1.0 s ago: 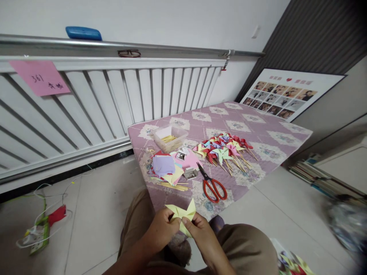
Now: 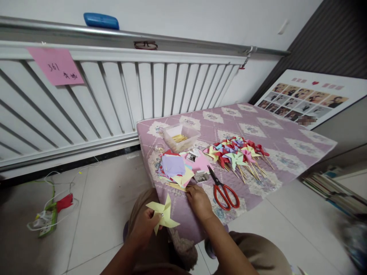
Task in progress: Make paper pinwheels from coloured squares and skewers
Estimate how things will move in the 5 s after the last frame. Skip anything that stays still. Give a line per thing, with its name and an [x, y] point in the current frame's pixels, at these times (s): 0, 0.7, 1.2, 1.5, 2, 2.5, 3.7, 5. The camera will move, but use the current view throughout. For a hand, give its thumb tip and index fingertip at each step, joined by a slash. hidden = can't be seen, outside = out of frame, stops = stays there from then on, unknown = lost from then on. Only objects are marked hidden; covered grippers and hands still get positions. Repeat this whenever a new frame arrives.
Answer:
yellow paper pinwheel: [162, 215] [160, 217] [156, 228] [160, 235] [162, 239] [186, 214] [173, 213] [179, 232]
wooden skewer: hidden hidden hidden hidden [184, 190] [191, 191] [194, 220] [202, 264]
left hand: [162, 213]/[162, 219] [161, 216]/[159, 224] [158, 226]/[156, 227] [161, 234]/[159, 235] [164, 239]/[161, 239] [187, 214]/[183, 212] [175, 213]/[171, 208] [184, 231]/[187, 222]
right hand: [188, 193]/[186, 193] [188, 192]/[186, 192] [202, 194]/[198, 194] [202, 194]/[198, 194] [198, 196]/[195, 196] [203, 201]/[203, 205] [204, 226]/[203, 225] [196, 238]/[189, 242]

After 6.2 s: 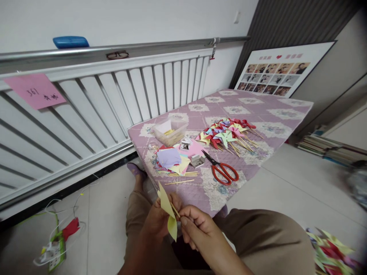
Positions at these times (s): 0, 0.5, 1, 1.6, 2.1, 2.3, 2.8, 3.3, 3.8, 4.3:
yellow paper pinwheel: [168, 211] [167, 212] [167, 212] [167, 212] [167, 212] [170, 211] [181, 199] [183, 197] [180, 195] [165, 182]
wooden skewer: [187, 229] [191, 238] [191, 239] [189, 239] [185, 232] [180, 220] [196, 232] [198, 227] [194, 222] [185, 202]
left hand: [174, 207]/[171, 210] [172, 212]/[170, 211] [171, 209]/[171, 208] [172, 209]/[168, 212] [172, 208]/[168, 213] [174, 205]/[172, 210] [183, 197]/[181, 195] [186, 195]/[186, 195] [184, 193]/[185, 194] [167, 180]/[165, 178]
right hand: [178, 214]/[179, 225] [178, 214]/[179, 228] [178, 215]/[178, 226] [177, 216]/[177, 227] [176, 221]/[177, 231] [178, 219]/[178, 230] [185, 205]/[185, 217] [186, 205]/[186, 213] [186, 203]/[185, 213] [194, 199]/[188, 206]

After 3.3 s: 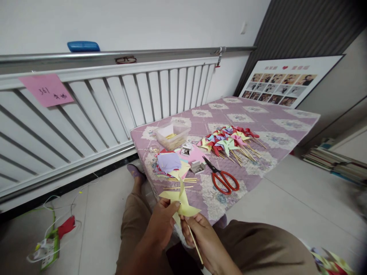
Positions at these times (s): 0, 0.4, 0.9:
yellow paper pinwheel: [180, 203] [177, 202] [163, 186]
wooden skewer: [193, 236] [190, 231] [182, 209]
left hand: [183, 201]/[183, 201] [181, 199]/[182, 201] [165, 185]/[163, 182]
right hand: [182, 211]/[182, 220] [182, 210]/[181, 221] [191, 207]/[185, 213]

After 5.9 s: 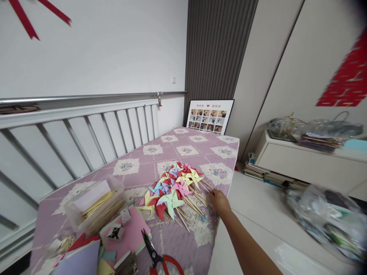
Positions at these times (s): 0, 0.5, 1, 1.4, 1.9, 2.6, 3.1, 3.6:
red-handled scissors: [160, 263] [160, 263] [160, 263] [160, 263] [160, 263] [160, 263] [156, 259] outside
right hand: [211, 193]/[209, 195] [211, 193]/[211, 190] [180, 238]/[183, 227] outside outside outside outside/[148, 270] outside

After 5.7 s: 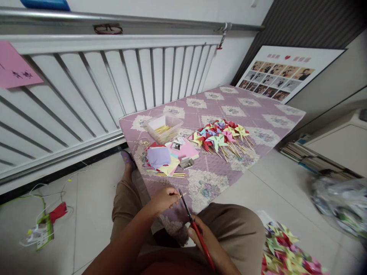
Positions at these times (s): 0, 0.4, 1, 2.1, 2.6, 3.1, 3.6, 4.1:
red-handled scissors: hidden [193, 225] [193, 223] [192, 222] [193, 222] [193, 221] [193, 221] [200, 215]

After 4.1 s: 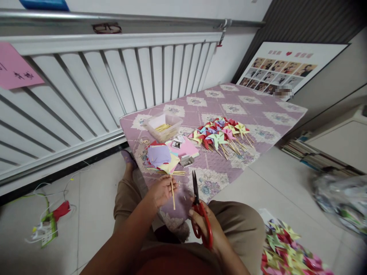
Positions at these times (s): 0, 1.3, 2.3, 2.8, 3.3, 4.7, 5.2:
wooden skewer: hidden [174, 200] [167, 201] [167, 201] [167, 202] [166, 203] [169, 184]
red-handled scissors: [200, 211] [195, 198] [189, 224] [187, 220] [188, 217] [188, 216] [210, 202]
right hand: [189, 209]/[190, 200] [185, 201]/[186, 191] [184, 231]/[180, 222] [180, 225]/[179, 219] [179, 217]/[181, 222] [182, 216]/[181, 219] [206, 201]/[209, 193]

